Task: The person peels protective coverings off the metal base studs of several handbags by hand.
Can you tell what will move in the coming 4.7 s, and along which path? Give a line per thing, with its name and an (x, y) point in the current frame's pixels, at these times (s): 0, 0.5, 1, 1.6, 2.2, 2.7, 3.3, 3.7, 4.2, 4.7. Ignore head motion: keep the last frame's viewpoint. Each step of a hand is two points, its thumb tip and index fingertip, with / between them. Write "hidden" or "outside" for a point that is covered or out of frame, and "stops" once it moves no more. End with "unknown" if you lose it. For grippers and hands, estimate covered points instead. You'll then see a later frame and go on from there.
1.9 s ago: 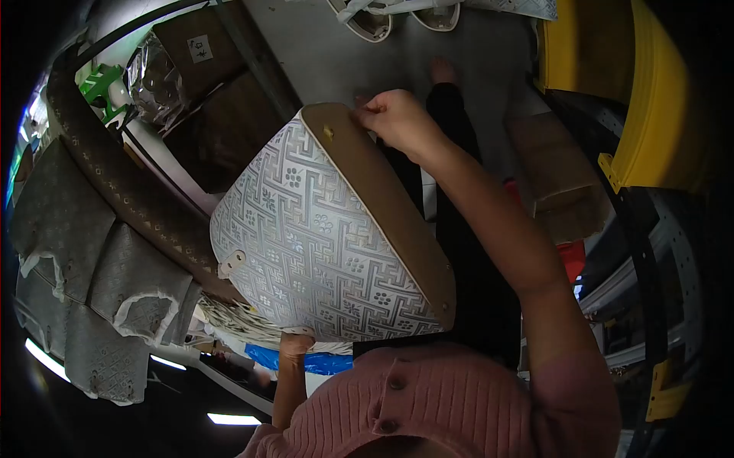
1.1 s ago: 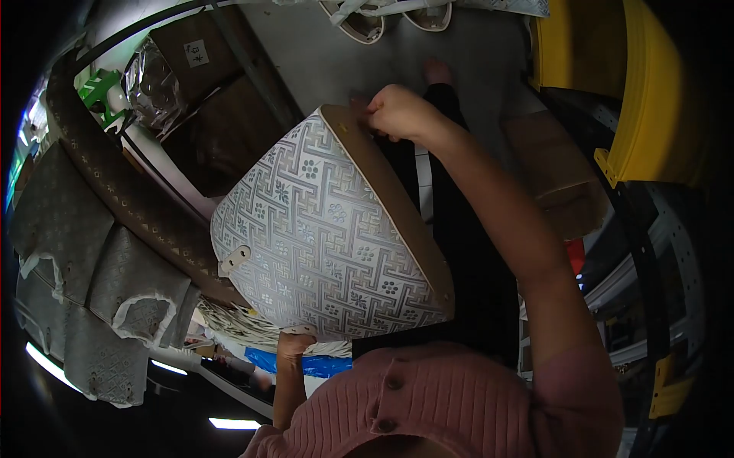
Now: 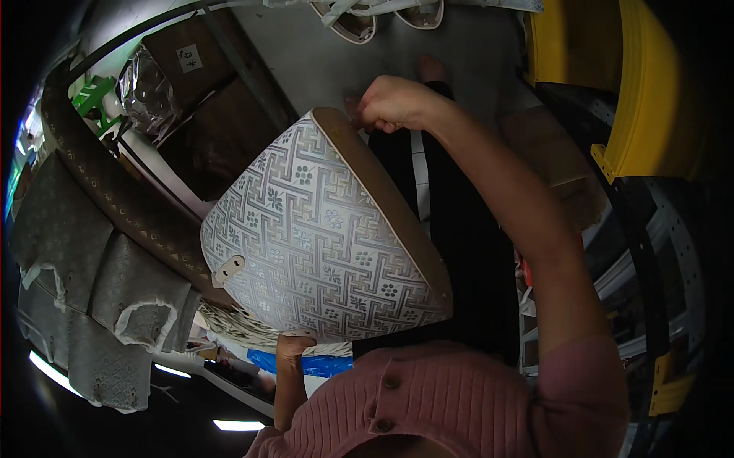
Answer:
silver patterned handbag: (321, 237) (320, 235) (324, 232) (329, 230) (331, 232) (332, 232) (337, 230) (339, 229) (336, 228) (170, 447)
bunch of yellow protective film scraps: hidden hidden (389, 136) (389, 139) (377, 107) (368, 104) (388, 100) (393, 133) (487, 129) hidden
left hand: (311, 346)/(304, 307) (311, 344)/(304, 307) (310, 339)/(304, 301) (310, 335)/(304, 302) (310, 333)/(306, 294) (311, 337)/(305, 298) (311, 332)/(307, 296) (312, 331)/(309, 295) (316, 336)/(310, 304) outside
right hand: (358, 125)/(364, 128) (351, 127)/(362, 132) (359, 110)/(368, 116) (370, 106)/(366, 108) (354, 108)/(346, 105) (349, 120)/(346, 114) (369, 118)/(366, 112) (368, 113)/(367, 114) (494, 85)/(488, 80) (503, 64)/(493, 56)

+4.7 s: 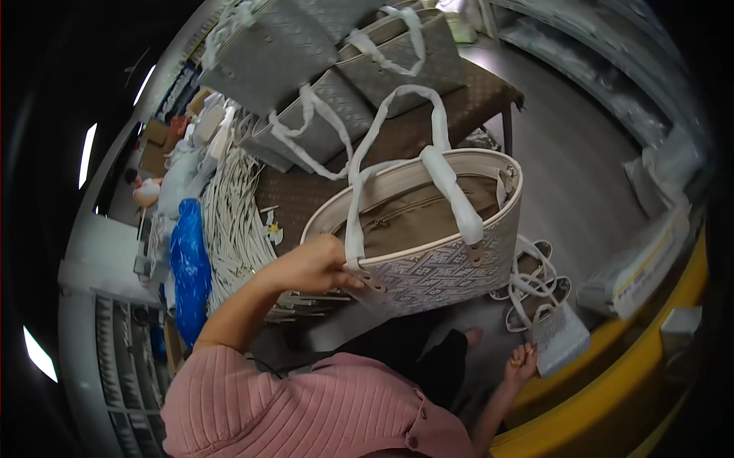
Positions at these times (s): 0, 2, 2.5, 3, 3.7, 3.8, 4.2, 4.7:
silver patterned handbag: (422, 238) (207, 97) (242, 88) (229, 90) hidden hidden hidden hidden
silver patterned handbag: (560, 340) (560, 340) (560, 340) (560, 340) (560, 340) (560, 340) (560, 340) (585, 340)
left hand: (358, 288)/(367, 273) (208, 80)/(208, 78) (235, 78)/(232, 73) (219, 90)/(208, 86) (368, 159)/(375, 152) (420, 212)/(431, 210) (489, 332)/(491, 333) (503, 349)/(505, 350)

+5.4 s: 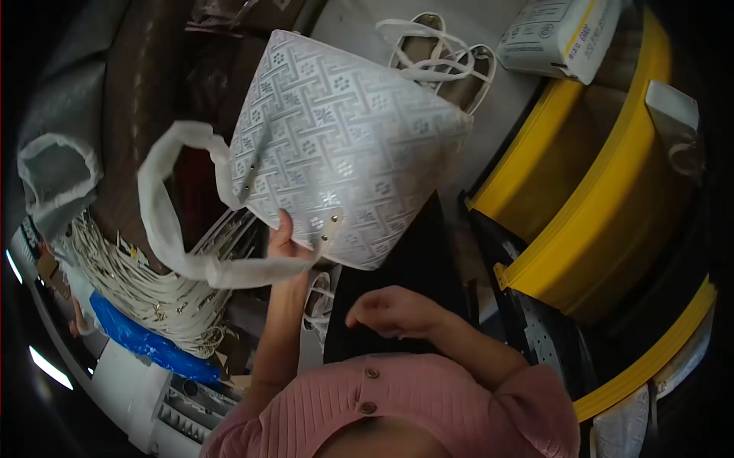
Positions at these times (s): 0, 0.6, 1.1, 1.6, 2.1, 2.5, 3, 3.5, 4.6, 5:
silver patterned handbag: (342, 149) (299, 310) (312, 311) (312, 307) (312, 304) (312, 308) (311, 306) (311, 305) (321, 303) (324, 303)
bunch of yellow protective film scraps: hidden hidden hidden hidden hidden hidden hidden hidden (402, 264) (412, 284)
left hand: (278, 211)/(286, 189) (253, 353)/(261, 343) (274, 349)/(285, 337) unknown
right hand: (361, 319)/(355, 325) (337, 286)/(330, 283) (351, 323)/(341, 318) (357, 322)/(350, 319) (363, 326)/(359, 323) (363, 334)/(359, 332) (363, 327)/(359, 323) (360, 323)/(354, 318) (391, 272)/(389, 271) (392, 294)/(396, 292)

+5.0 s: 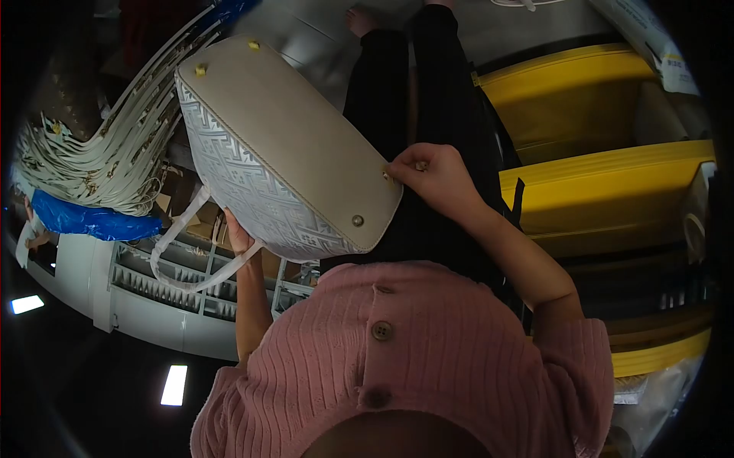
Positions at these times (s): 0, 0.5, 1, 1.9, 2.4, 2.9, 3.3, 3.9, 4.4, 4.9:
silver patterned handbag: (284, 153) (278, 149) (278, 149) (259, 131) (272, 123) (276, 121) (280, 120) (283, 116) (262, 105) (281, 95)
bunch of yellow protective film scraps: (421, 166) (427, 128) (434, 76) (376, 17) outside outside outside outside outside (440, 36)
left hand: (224, 211)/(237, 189) (209, 217)/(219, 195) (218, 213)/(235, 189) (210, 206)/(210, 181) (217, 199)/(217, 179) unknown
right hand: (392, 172)/(394, 167) (400, 176)/(404, 177) (423, 75)/(418, 69) outside outside outside outside outside outside outside/(426, 6)

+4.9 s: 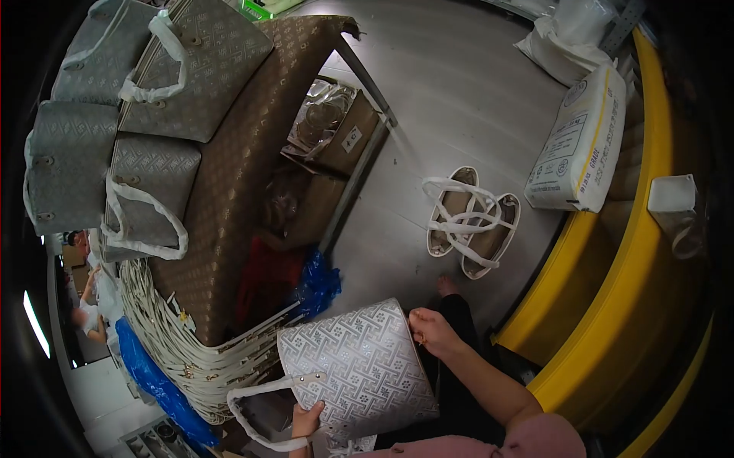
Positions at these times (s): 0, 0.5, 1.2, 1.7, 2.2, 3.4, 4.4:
silver patterned handbag: (358, 369) (366, 341) (385, 210) stops
silver patterned handbag: (490, 236) (490, 236) (491, 236) (493, 251) (475, 270) (371, 323) (366, 329)
bunch of yellow protective film scraps: (417, 337) (496, 299) hidden hidden (480, 341) (468, 287) (480, 294)
left hand: (320, 404)/(319, 393) (341, 374)/(336, 362) (391, 226)/(391, 218) (481, 284)/(482, 274) (442, 315)/(440, 306) (316, 380)/(315, 357) (315, 388)/(311, 362)
right hand: (408, 317)/(409, 326) (494, 287)/(490, 282) (484, 268)/(490, 273) (506, 282)/(510, 290) (467, 340)/(471, 342) (458, 281)/(454, 283) (472, 306)/(469, 310)

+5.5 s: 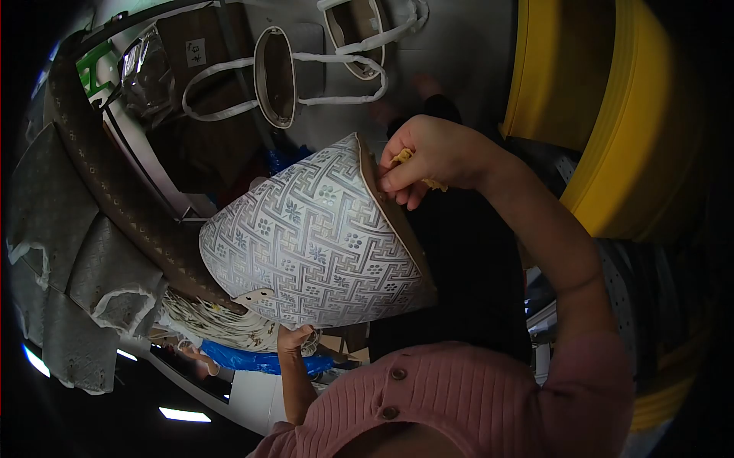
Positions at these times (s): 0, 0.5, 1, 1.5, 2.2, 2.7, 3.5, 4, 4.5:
silver patterned handbag: (319, 237) (320, 236) (319, 233) (321, 231) (317, 231) (318, 235) (323, 229) (322, 230) (334, 233)
bunch of yellow protective film scraps: (413, 163) (425, 192) (418, 181) (402, 186) (384, 194) (376, 140) (365, 123) (434, 183) (442, 237)
left hand: (310, 327)/(300, 296) (309, 329)/(302, 296) (306, 325)/(300, 295) (304, 323)/(300, 291) (303, 326)/(297, 290) (304, 326)/(299, 290) (303, 318)/(300, 285) (303, 313)/(303, 285) (309, 313)/(316, 289)
right hand: (387, 185)/(387, 189) (388, 177)/(384, 182) (381, 175)/(383, 184) (385, 159)/(382, 167) (375, 157)/(372, 162) (353, 147)/(356, 144) (372, 125)/(374, 123) (418, 188)/(423, 191) (430, 241)/(432, 238)

